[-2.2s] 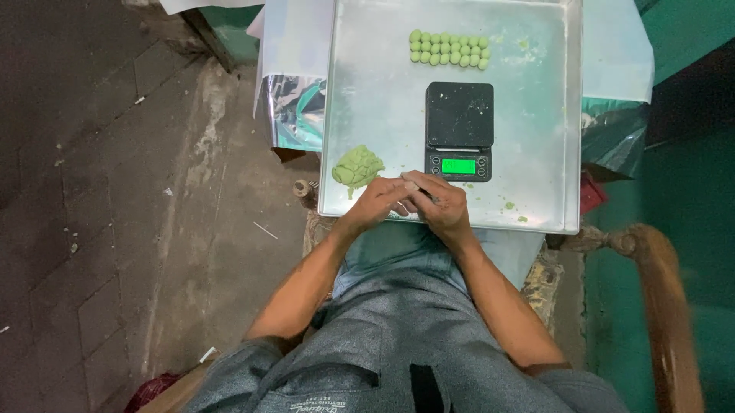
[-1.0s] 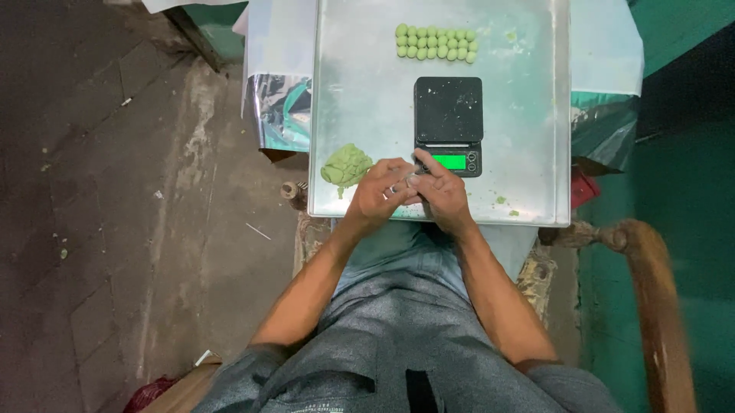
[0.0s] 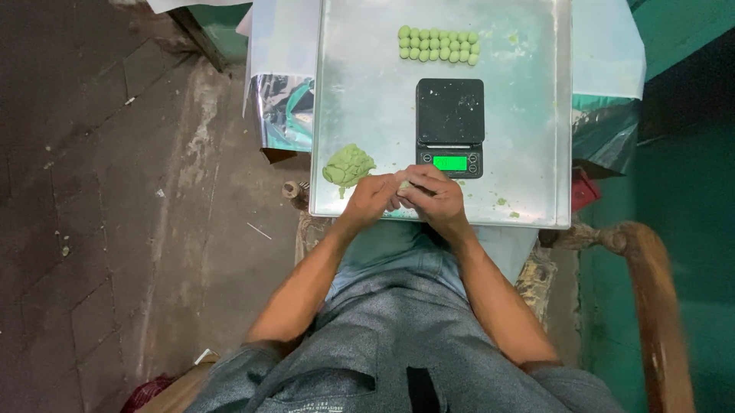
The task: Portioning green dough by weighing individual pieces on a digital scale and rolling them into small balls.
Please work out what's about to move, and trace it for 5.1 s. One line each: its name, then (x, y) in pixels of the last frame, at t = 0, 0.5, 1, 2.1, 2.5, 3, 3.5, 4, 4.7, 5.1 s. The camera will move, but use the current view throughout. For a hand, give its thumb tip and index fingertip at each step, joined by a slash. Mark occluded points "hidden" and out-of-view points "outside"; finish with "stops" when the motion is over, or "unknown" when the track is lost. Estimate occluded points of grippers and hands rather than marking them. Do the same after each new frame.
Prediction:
left hand: (400, 176)/(406, 196) (402, 179)/(409, 187) (401, 181)/(403, 195) (400, 176)/(399, 166) (398, 178)/(401, 173) stops
right hand: (398, 190)/(405, 174) (405, 187)/(409, 174) (399, 198)/(405, 181) (402, 189)/(409, 173) (408, 188)/(414, 176) (405, 185)/(410, 171) (408, 184)/(412, 174) stops

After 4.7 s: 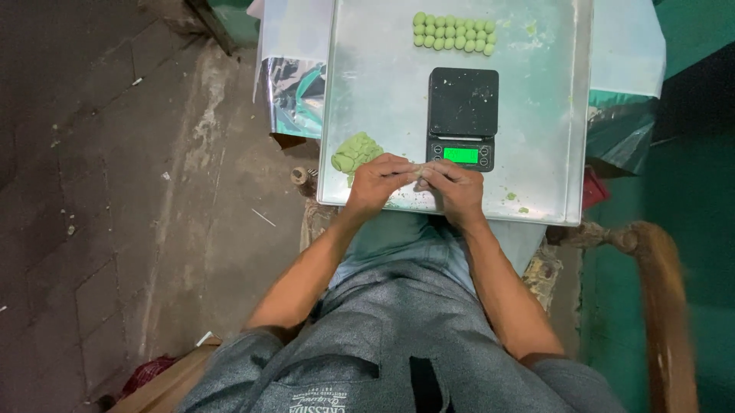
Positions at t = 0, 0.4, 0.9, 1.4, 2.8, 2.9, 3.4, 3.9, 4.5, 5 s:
green dough ball: (418, 171) (418, 169) (412, 170) (407, 172) (438, 162) (439, 163) (439, 163) (435, 164) (440, 160) hidden
left hand: (415, 177)/(414, 165) (411, 168)/(415, 163) (403, 163)/(413, 168) (418, 171)/(422, 182) (392, 157)/(407, 175) stops
right hand: (418, 173)/(420, 169) (423, 172)/(425, 170) (410, 179)/(420, 161) (404, 187)/(408, 165) (438, 162)/(433, 156) (439, 163)/(434, 154) (437, 162)/(434, 148) (437, 162)/(432, 150) (437, 161)/(432, 151) (432, 166)/(423, 161)

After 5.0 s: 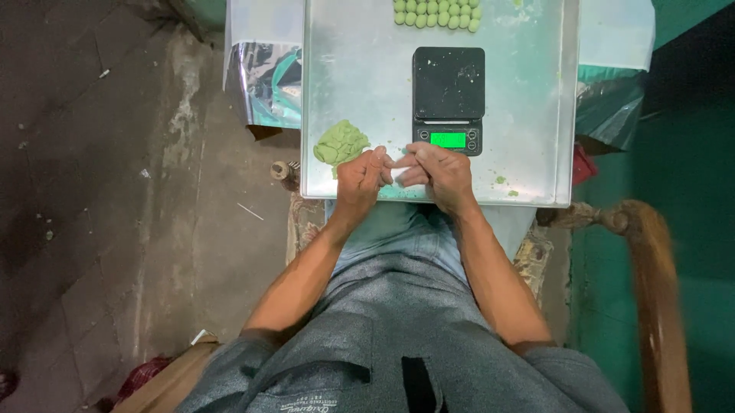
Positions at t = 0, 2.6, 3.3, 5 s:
left hand: (379, 148)/(395, 167) (401, 125)/(423, 105) (391, 120)/(391, 109) unknown
right hand: (419, 154)/(410, 148) (403, 123)/(428, 61) (443, 150)/(451, 124) (575, 40)/(590, 34)

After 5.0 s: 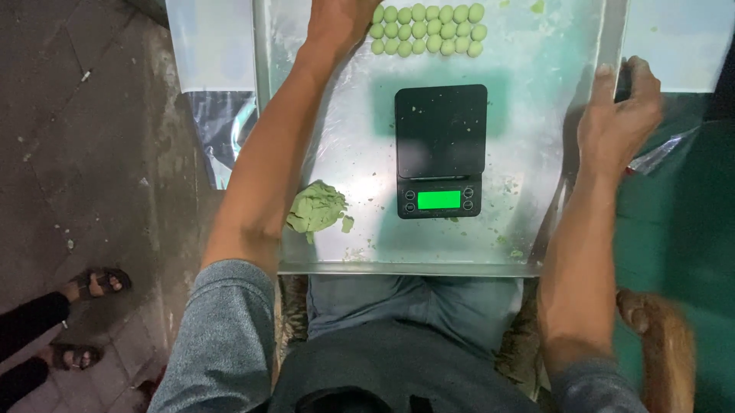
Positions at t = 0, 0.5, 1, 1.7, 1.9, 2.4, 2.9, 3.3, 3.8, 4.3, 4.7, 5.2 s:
green dough ball: (378, 14) (378, 14) (378, 14) (378, 14) (376, 15) outside stops
green dough ball: (377, 31) (377, 31) (377, 31) (377, 31) (377, 31) (377, 31) (377, 31) (375, 34) outside outside outside outside
green dough ball: (390, 14) (390, 14) (390, 14) (390, 14) (390, 14) (390, 14) (390, 14) (390, 14) (386, 21) outside outside outside
right hand: (606, 68)/(629, 57) (600, 69)/(607, 88) (597, 71)/(605, 95) (594, 72)/(602, 99) (589, 68)/(602, 97) (591, 76)/(600, 93) (590, 73)/(600, 101) (536, 46)/(543, 26) (378, 16)/(392, 15) outside/(395, 7) outside/(401, 15) outside/(390, 14)

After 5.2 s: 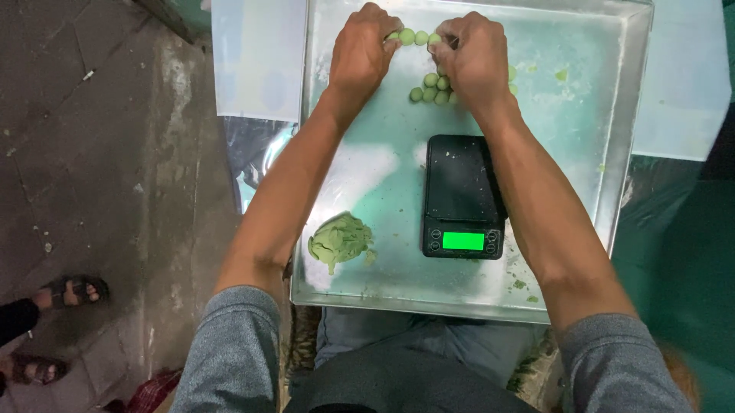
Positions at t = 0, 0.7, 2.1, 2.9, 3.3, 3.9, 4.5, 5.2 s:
green dough ball: (416, 94) (416, 94) (390, 49) hidden hidden (391, 47) stops
green dough ball: (431, 79) (431, 79) (431, 79) (402, 57) (402, 50) stops
green dough ball: (443, 83) (443, 83) hidden (441, 82) (427, 54) stops
green dough ball: (430, 94) (430, 94) (430, 94) (430, 94) (430, 94) (430, 94) (445, 57) (438, 55)
left hand: (393, 43)/(394, 41) (394, 50)/(409, 45) (395, 59)/(391, 44) (400, 66)/(399, 51) (400, 59)/(398, 47) (380, 57)/(393, 35) (389, 57)/(385, 31) (397, 59)/(391, 39)
right hand: (433, 47)/(442, 62) (454, 56)/(450, 40) (434, 55)/(430, 43) (444, 81)/(443, 83) (429, 61)/(437, 62) (439, 72)/(442, 61) (452, 67)/(470, 76) (450, 67)/(466, 74)

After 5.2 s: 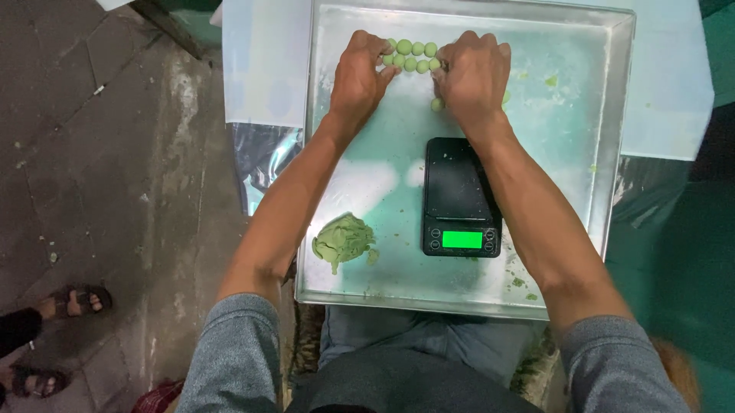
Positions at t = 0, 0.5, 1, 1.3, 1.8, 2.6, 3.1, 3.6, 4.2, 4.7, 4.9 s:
green dough ball: (436, 104) (436, 104) (436, 104) (436, 104) (439, 102) (387, 69) stops
green dough ball: hidden hidden hidden hidden (451, 75) (405, 77) (402, 73) stops
left hand: (396, 68)/(390, 50) (408, 70)/(389, 51) (409, 66)/(392, 54) (404, 63)/(389, 46) (435, 108)/(432, 103) (386, 77)/(384, 66) (388, 77)/(388, 69) (390, 78)/(376, 27) (407, 79)/(407, 39) (409, 85)/(403, 30) (399, 83)/(390, 29)
right hand: (445, 75)/(460, 81) (423, 76)/(454, 79) (421, 68)/(449, 78) (452, 62)/(451, 49) (452, 78)/(451, 78) (415, 79)/(411, 87) (413, 81)/(411, 85) (424, 66)/(428, 41) (425, 65)/(421, 44) (433, 70)/(430, 38) (471, 62)/(471, 33)

